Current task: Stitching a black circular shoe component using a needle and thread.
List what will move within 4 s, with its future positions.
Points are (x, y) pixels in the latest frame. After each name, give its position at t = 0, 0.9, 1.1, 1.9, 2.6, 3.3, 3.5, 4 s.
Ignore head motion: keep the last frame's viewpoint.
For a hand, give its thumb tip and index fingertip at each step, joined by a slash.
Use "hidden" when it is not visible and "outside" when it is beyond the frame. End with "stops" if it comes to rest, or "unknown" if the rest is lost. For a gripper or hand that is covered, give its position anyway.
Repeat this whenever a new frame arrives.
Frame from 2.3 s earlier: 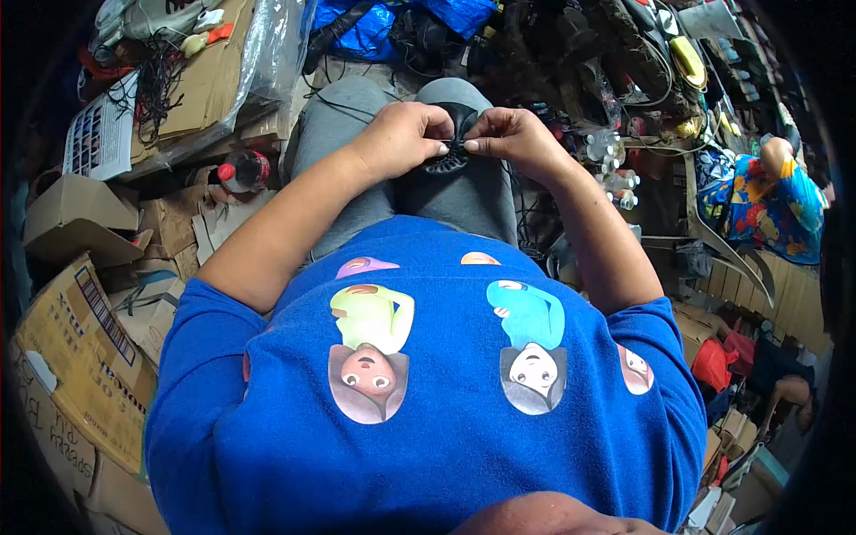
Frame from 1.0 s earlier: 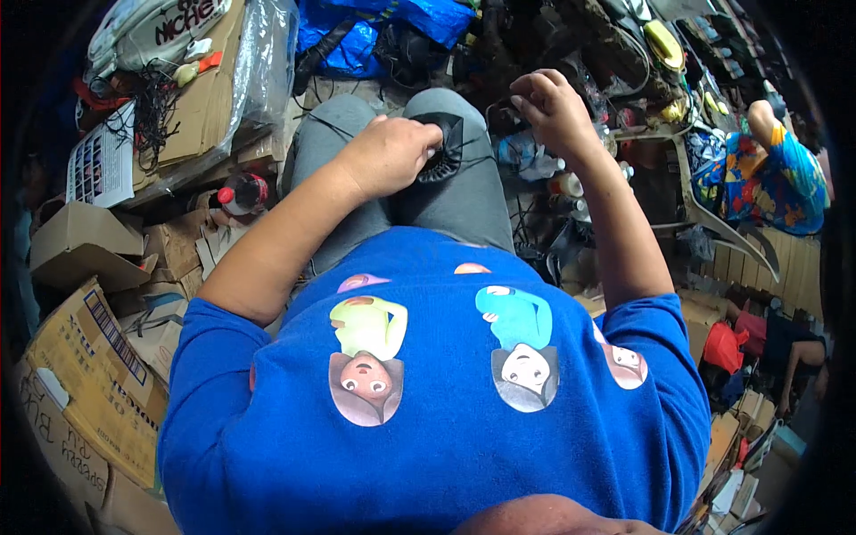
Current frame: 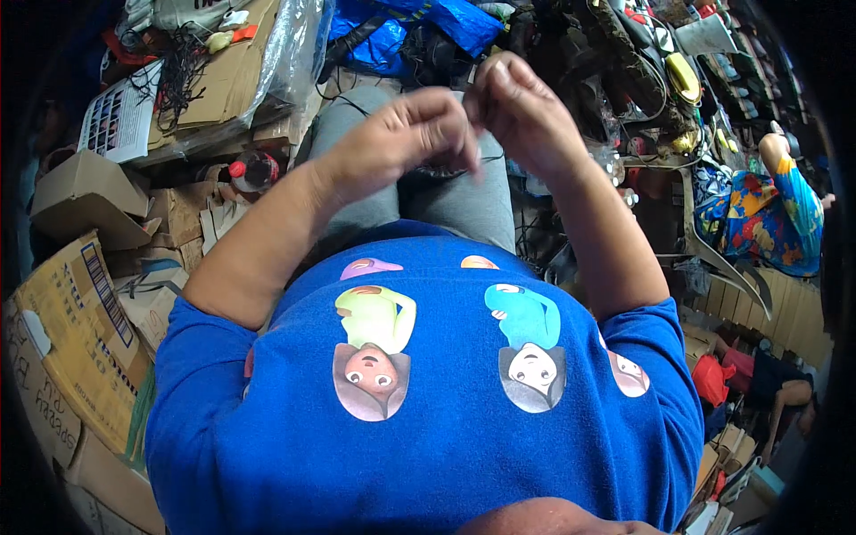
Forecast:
black leather shoe piece: (439, 169) (439, 169) (439, 169) (442, 153) (445, 156) (438, 147) stops
needle with black thread: (476, 100) (451, 150) (466, 148) (479, 142) (470, 152) (449, 151) (465, 147) (456, 148)
left hand: (464, 143)/(470, 148) (412, 152)/(408, 146) (306, 137)/(301, 144) (460, 147)/(460, 135) (454, 151)/(471, 144) (385, 154)/(391, 126) (372, 66)/(384, 74) (301, 95)/(306, 84)
right hand: (505, 72)/(485, 82) (483, 164)/(479, 159) (526, 152)/(529, 164) (492, 140)/(485, 133) (494, 168)/(478, 155) (483, 167)/(484, 150) (537, 97)/(516, 105) (538, 170)/(532, 162)

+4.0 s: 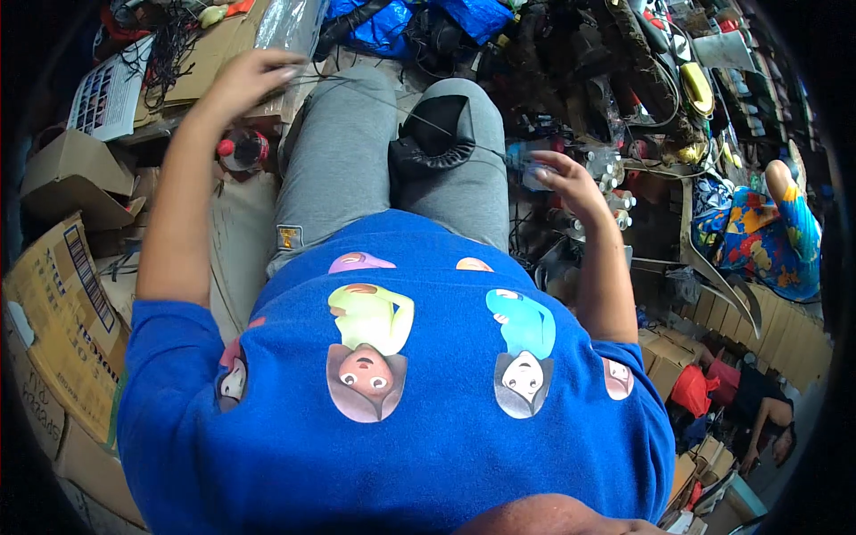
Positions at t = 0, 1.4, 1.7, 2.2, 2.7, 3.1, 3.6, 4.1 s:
needle with black thread: (455, 138) (510, 150) (476, 152) (471, 151) (470, 149) (475, 150) (473, 150) (449, 143)
left hand: (296, 72)/(303, 62) (470, 139)/(469, 130) (459, 140)/(475, 133) (458, 139)/(476, 136) (465, 139)/(476, 135) (457, 143)/(477, 135) (458, 142)/(477, 134) (414, 139)/(437, 129)
right hand: (539, 167)/(532, 158) (527, 165)/(519, 160) (498, 169)/(486, 153) (493, 170)/(481, 154) (489, 167)/(480, 152) (489, 156)/(478, 150) (485, 158)/(476, 150) (484, 179)/(472, 155)

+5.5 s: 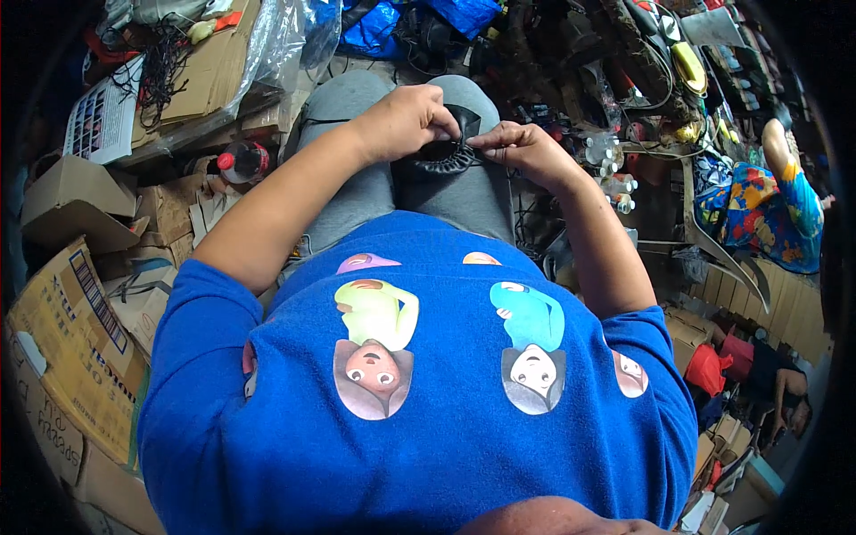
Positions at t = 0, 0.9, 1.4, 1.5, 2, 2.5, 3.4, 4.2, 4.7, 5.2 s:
black leather shoe piece: (447, 143) (445, 136) (451, 138) (450, 136) (451, 137) (438, 137) (430, 135) (430, 135) (436, 143) (438, 145)
needle with black thread: (464, 142) (468, 141) (501, 143) (500, 145) (514, 121) (461, 139) (458, 135) (467, 137) (477, 136) (471, 141)
left hand: (440, 137)/(456, 133) (427, 138)/(426, 129) (441, 139)/(448, 135) (440, 138)/(446, 133) (443, 139)/(447, 135) (422, 140)/(431, 132) (73, 131)/(64, 132) (295, 117)/(298, 109) (457, 137)/(458, 120) (452, 142)/(468, 131)
right hand: (487, 160)/(470, 144) (490, 147)/(496, 149) (537, 122)/(533, 123) (528, 138)/(521, 131) (537, 111)/(540, 110) (489, 146)/(491, 141) (641, 189)/(644, 180) (565, 147)/(553, 144) (495, 129)/(490, 122) (493, 154)/(482, 144)

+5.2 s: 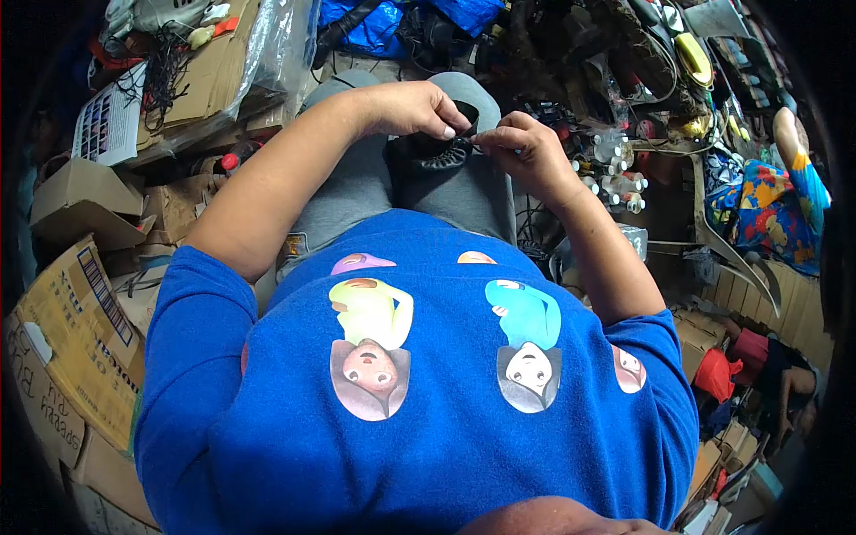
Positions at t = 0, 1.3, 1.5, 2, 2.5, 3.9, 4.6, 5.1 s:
needle with black thread: (468, 139) (465, 141) (465, 141) (467, 141) (485, 135) (471, 149) stops
left hand: (449, 140)/(467, 129) (454, 136)/(466, 130) (453, 136)/(467, 133) (442, 117)/(449, 98) (387, 36)/(403, 63) (465, 133)/(463, 118) (454, 137)/(470, 131) (455, 134)/(472, 130)
right hand: (491, 152)/(480, 142) (491, 153)/(478, 142) (493, 152)/(476, 144) (480, 139)/(475, 133) (550, 86)/(533, 102) (471, 152)/(484, 166) (497, 160)/(485, 147) (494, 164)/(481, 147)

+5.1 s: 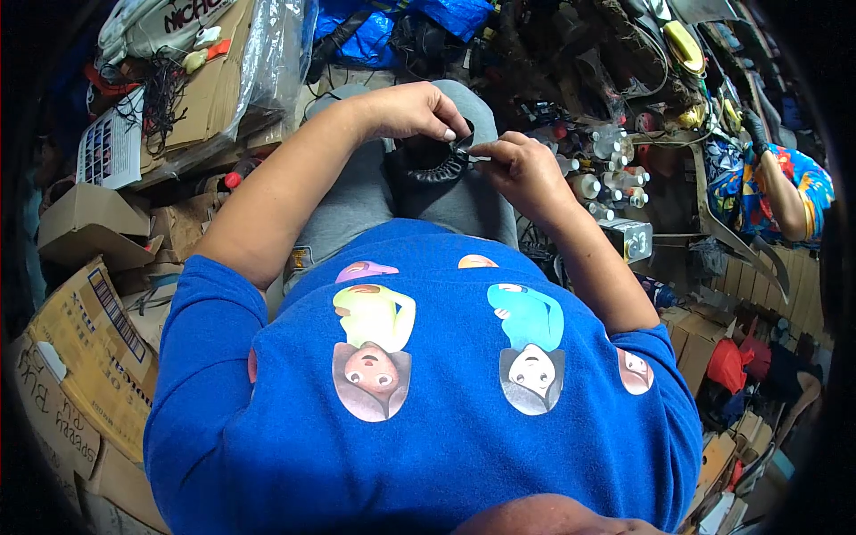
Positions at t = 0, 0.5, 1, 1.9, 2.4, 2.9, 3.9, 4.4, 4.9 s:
needle with black thread: (464, 151) (465, 150) (465, 148) (439, 152) (450, 147) (454, 148) (452, 147) (461, 146) (491, 153)
left hand: (449, 141)/(466, 136) (457, 141)/(467, 136) (453, 143)/(466, 136) (403, 157)/(420, 139) (417, 144)/(432, 137) (423, 146)/(438, 142) (430, 146)/(443, 134) (432, 145)/(430, 136) (440, 144)/(446, 139)
right hand: (489, 168)/(475, 153) (485, 159)/(474, 150) (481, 155)/(468, 149) (478, 180)/(464, 153) (501, 160)/(468, 145) (493, 159)/(468, 148) (473, 165)/(466, 147) (475, 153)/(483, 150) (522, 155)/(525, 158)

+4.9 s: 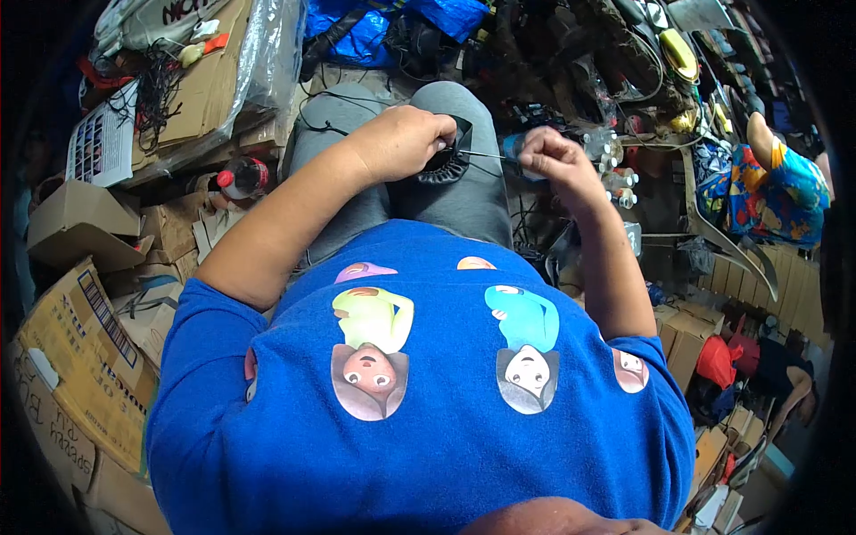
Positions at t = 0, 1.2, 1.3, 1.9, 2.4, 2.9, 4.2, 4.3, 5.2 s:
black leather shoe piece: (444, 151) (426, 150) (426, 150) (426, 150) (426, 150) (434, 158) (434, 151) stops
needle with black thread: (490, 155) (455, 87) (464, 114) (447, 147) (436, 149) (470, 147) (465, 146) (456, 149) (451, 148)
left hand: (440, 146)/(446, 141) (380, 91)/(391, 101) (438, 157)/(439, 172) (188, 127)/(191, 108) (305, 145)/(308, 140) (440, 141)/(445, 125) (437, 131)/(438, 114) (425, 143)/(425, 127) (378, 59)/(390, 94)
right hand: (521, 158)/(523, 161) (518, 64)/(489, 69) (481, 97)/(456, 106) (613, 197)/(617, 178) (533, 154)/(532, 161) (489, 144)/(482, 134) (476, 148)/(470, 144) (484, 151)/(480, 144) (534, 101)/(526, 126)

